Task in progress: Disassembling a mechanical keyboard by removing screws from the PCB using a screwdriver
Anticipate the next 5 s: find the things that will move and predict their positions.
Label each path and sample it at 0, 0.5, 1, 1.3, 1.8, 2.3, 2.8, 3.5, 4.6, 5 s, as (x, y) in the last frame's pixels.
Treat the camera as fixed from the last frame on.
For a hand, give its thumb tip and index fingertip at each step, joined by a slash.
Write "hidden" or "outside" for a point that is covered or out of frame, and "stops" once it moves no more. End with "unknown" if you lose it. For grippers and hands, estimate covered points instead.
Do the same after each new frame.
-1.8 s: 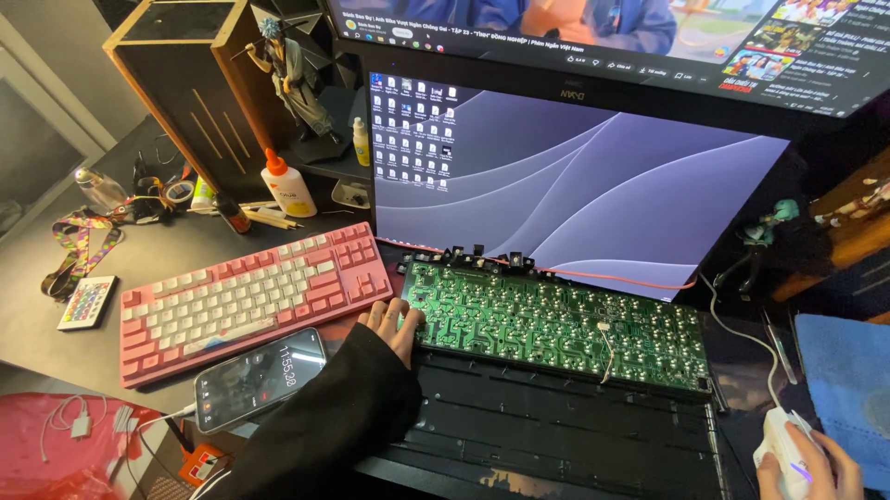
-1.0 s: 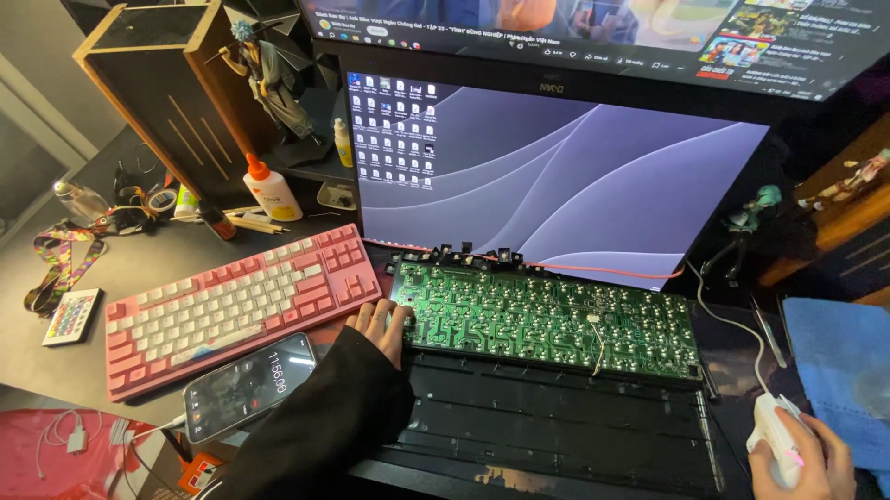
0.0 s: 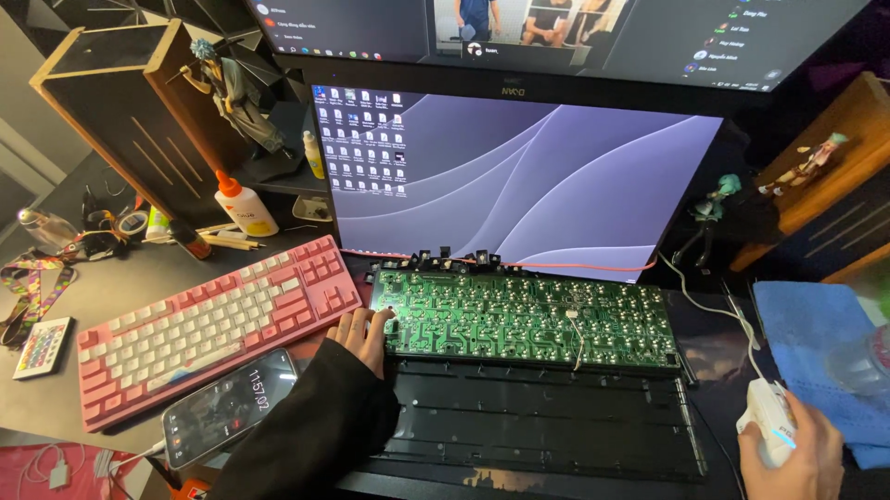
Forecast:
left hand: (375, 346)/(389, 316) (375, 349)/(389, 318) (376, 352)/(388, 315) (383, 350)/(387, 308) (380, 324)/(384, 294) (372, 312)/(383, 292) (375, 319)/(382, 292) (371, 315)/(382, 292) (363, 337)/(384, 319) (363, 334)/(385, 316)
right hand: (755, 429)/(788, 393) (746, 429)/(781, 396) (753, 428)/(779, 398) (749, 430)/(770, 398) (747, 433)/(780, 417) (747, 433)/(778, 412) (744, 433)/(767, 395) (745, 429)/(756, 395) stops

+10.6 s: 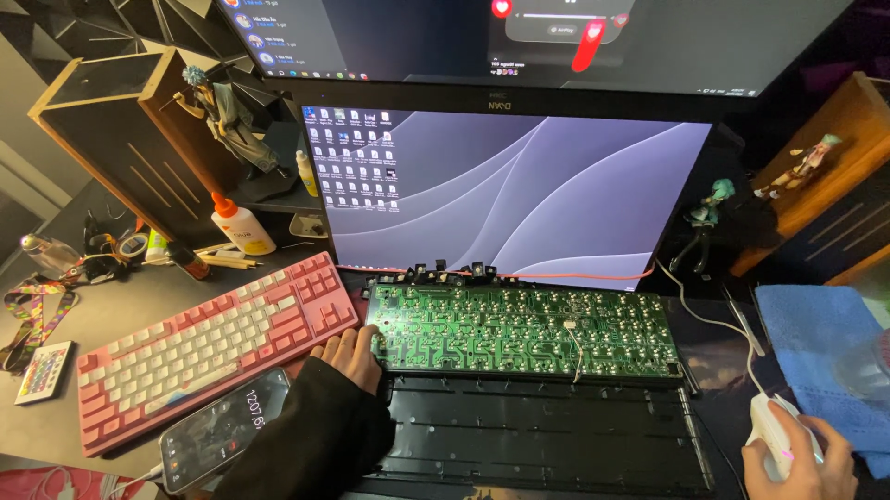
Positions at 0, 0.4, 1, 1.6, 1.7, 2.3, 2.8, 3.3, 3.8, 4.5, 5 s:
left hand: (365, 357)/(372, 333) (367, 360)/(371, 334) (370, 360)/(372, 335) (373, 363)/(372, 337) (373, 364)/(370, 341) (373, 363)/(363, 352) (374, 363)/(367, 354) (375, 364)/(364, 355) stops

